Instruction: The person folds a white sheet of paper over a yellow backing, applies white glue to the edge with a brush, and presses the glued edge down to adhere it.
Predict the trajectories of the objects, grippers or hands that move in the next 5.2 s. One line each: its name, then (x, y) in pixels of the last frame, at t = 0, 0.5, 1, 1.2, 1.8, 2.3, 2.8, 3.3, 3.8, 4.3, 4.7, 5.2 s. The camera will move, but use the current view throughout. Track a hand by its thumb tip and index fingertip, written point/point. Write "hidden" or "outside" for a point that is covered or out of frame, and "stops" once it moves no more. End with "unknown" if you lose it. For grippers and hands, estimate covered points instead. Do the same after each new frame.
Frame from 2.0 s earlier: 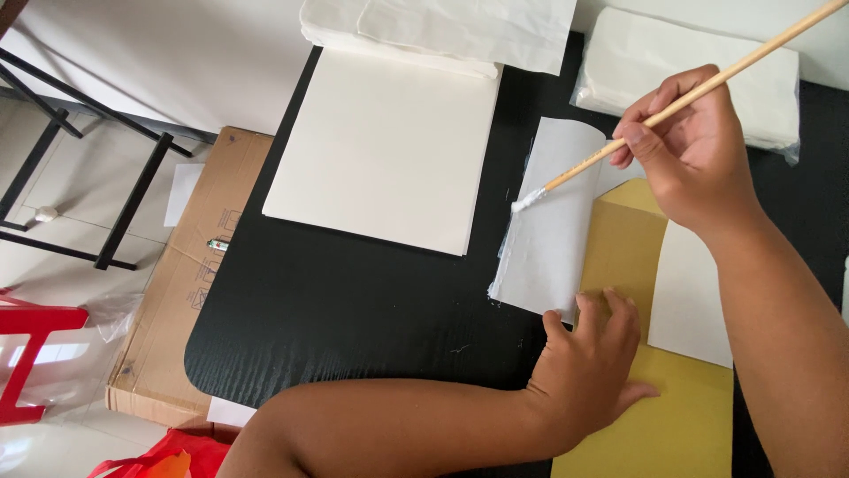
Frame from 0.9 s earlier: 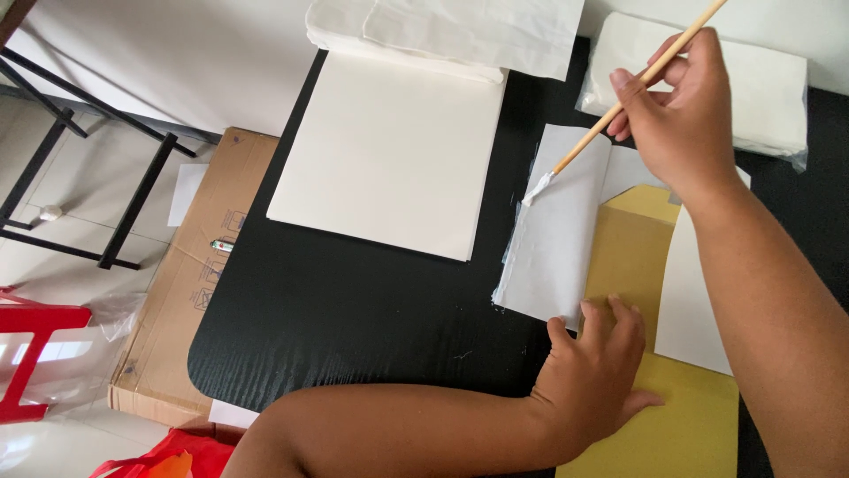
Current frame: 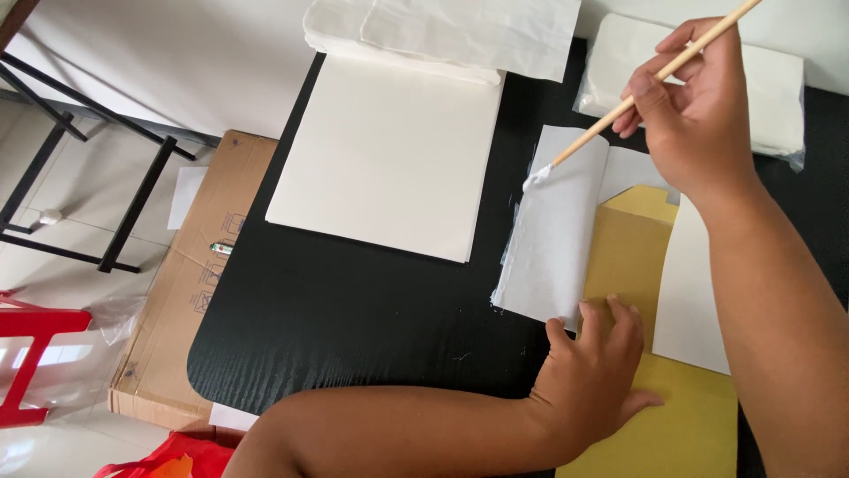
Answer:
wooden glue brush: (647, 84) (648, 89) (642, 82) (643, 84) (627, 83) (648, 65) (639, 56) (652, 69) (657, 73) (661, 65) stops
right hand: (635, 71)/(665, 53) (632, 80)/(661, 64) (630, 71)/(658, 57) (634, 67)/(662, 53) (611, 66)/(659, 50) (652, 33)/outside (635, 42)/(666, 17) (660, 54)/(678, 24) (661, 71)/(686, 47) (656, 62)/(684, 37) (662, 59)/(689, 37) (661, 58)/(695, 37)

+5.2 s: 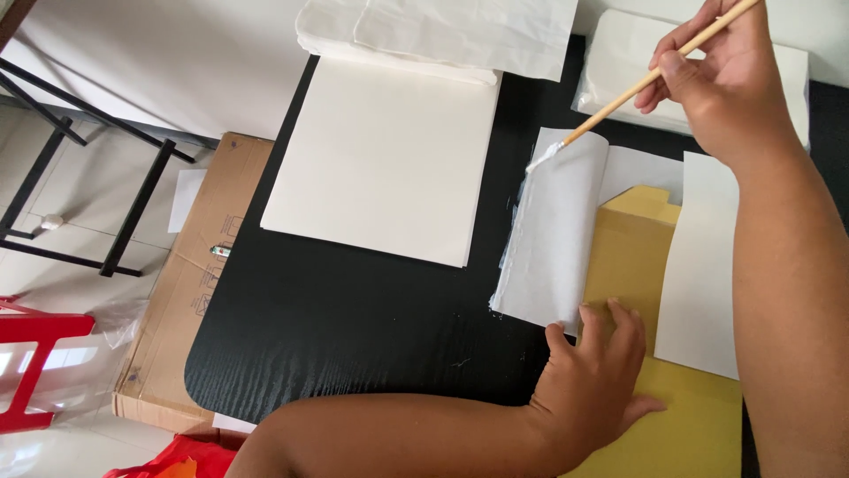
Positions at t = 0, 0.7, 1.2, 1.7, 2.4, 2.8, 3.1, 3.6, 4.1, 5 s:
wooden glue brush: (665, 66) (671, 38) (654, 53) (663, 46) outside outside outside outside outside (662, 54)
left hand: (663, 406)/(627, 310) (663, 406)/(627, 309) (662, 405)/(628, 310) (662, 406)/(629, 310) (658, 404)/(628, 309) (661, 404)/(640, 314) (649, 403)/(633, 318) (649, 398)/(635, 315) (645, 397)/(624, 313) (655, 395)/(625, 303)
right hand: (661, 56)/(695, 35) (661, 23)/(698, 6) (650, 30)/(687, 23) (655, 27)/(693, 17) unknown

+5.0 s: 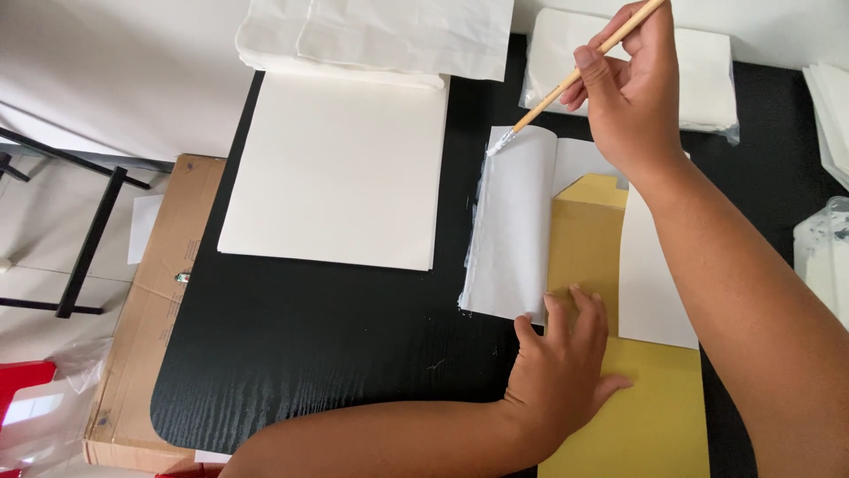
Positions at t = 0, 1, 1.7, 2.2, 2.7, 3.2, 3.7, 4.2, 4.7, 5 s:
wooden glue brush: (597, 53) (608, 38) (603, 42) (605, 46) (601, 57) (610, 52) (593, 89) (720, 79) outside outside
right hand: (581, 41)/(607, 40) (589, 27)/(611, 28) (586, 30)/(608, 31) (588, 35)/(611, 36) (584, 48)/(605, 47) (592, 43)/(614, 43) (561, 100)/(580, 92) (694, 74)/(728, 67) outside outside

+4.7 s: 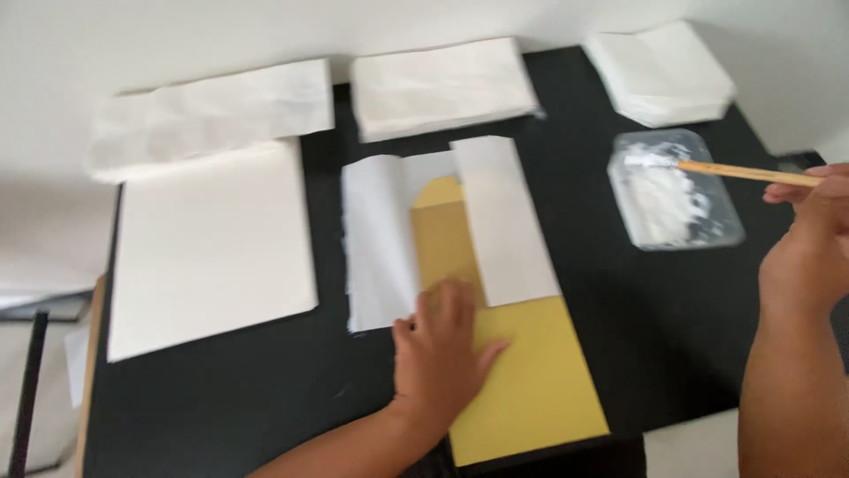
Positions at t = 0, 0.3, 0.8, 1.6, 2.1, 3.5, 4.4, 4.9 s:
wooden glue brush: (783, 178) outside (800, 241) (747, 246) stops
left hand: (507, 343)/(459, 283) (504, 341)/(464, 280) (508, 342)/(472, 281) (507, 341)/(468, 278) (503, 340)/(462, 280) (484, 384)/(430, 340) (492, 379)/(441, 328) (486, 368)/(450, 321)
right hand: (830, 182)/(808, 181) (798, 219)/(829, 238) (734, 239)/(758, 242) (729, 274)/(789, 227) unknown

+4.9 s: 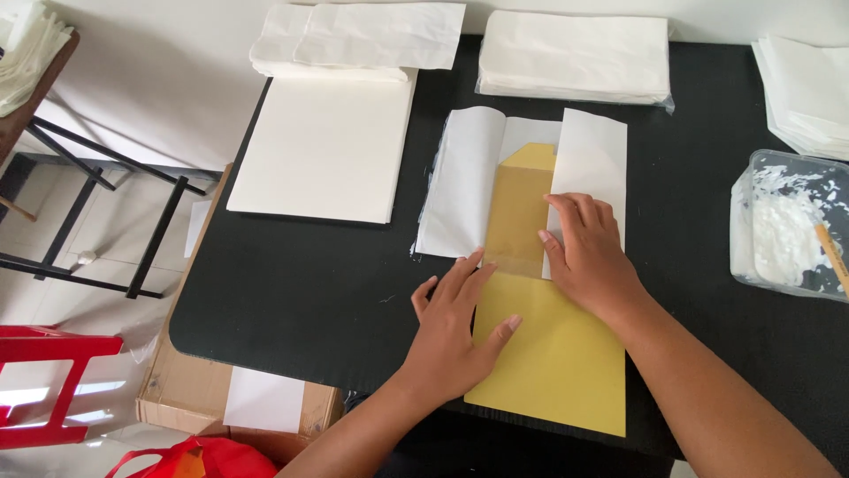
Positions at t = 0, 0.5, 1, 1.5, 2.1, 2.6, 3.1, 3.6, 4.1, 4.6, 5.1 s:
folded white paper sheet: (524, 183) (523, 184) (524, 183) (527, 183) (556, 189) (554, 189) (553, 192) stops
left hand: (515, 319)/(497, 269) (519, 302)/(487, 251) (514, 302)/(485, 246) (513, 290)/(483, 230) (502, 280)/(521, 267) (495, 253)/(492, 207) (498, 248)/(515, 198) (500, 250)/(526, 206) (511, 256)/(533, 210) (520, 262)/(535, 213) (558, 284)/(554, 217)
right hand: (546, 235)/(547, 202) (543, 231)/(546, 206) (544, 231)/(546, 204) (544, 231)/(546, 204) (559, 225)/(552, 202) (554, 229)/(561, 199) (547, 228)/(566, 188) (567, 224)/(563, 190) (566, 219)/(568, 189) (572, 218)/(583, 184) (578, 219)/(580, 185)

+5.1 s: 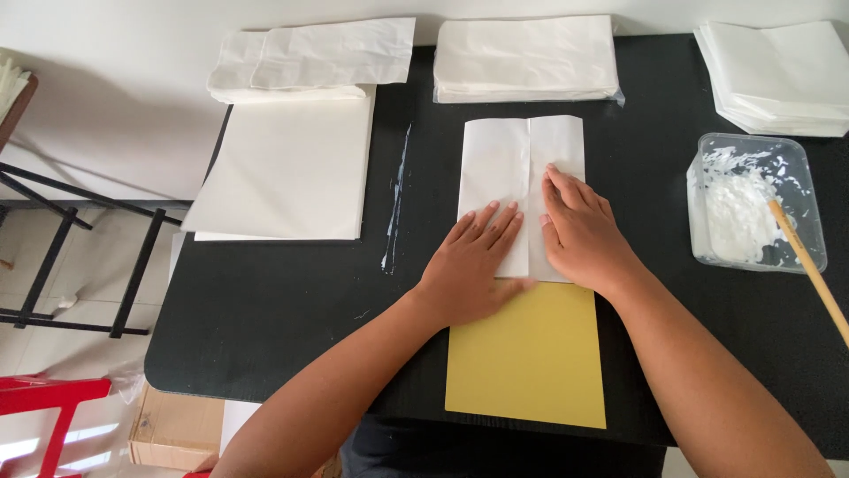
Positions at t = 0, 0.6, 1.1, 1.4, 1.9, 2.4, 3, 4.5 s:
left hand: (530, 284)/(520, 218) (545, 309)/(523, 218) (545, 302)/(524, 217) (530, 241)/(529, 197) (530, 169)/(537, 138) (526, 186)/(530, 149) (533, 264)/(524, 211) (514, 281)/(522, 244)
right hand: (544, 218)/(544, 184) (541, 217)/(544, 183) (541, 217)/(544, 183) (540, 218)/(545, 184) (540, 216)/(543, 182) (541, 216)/(544, 181) (539, 215)/(541, 182) (534, 229)/(521, 207)

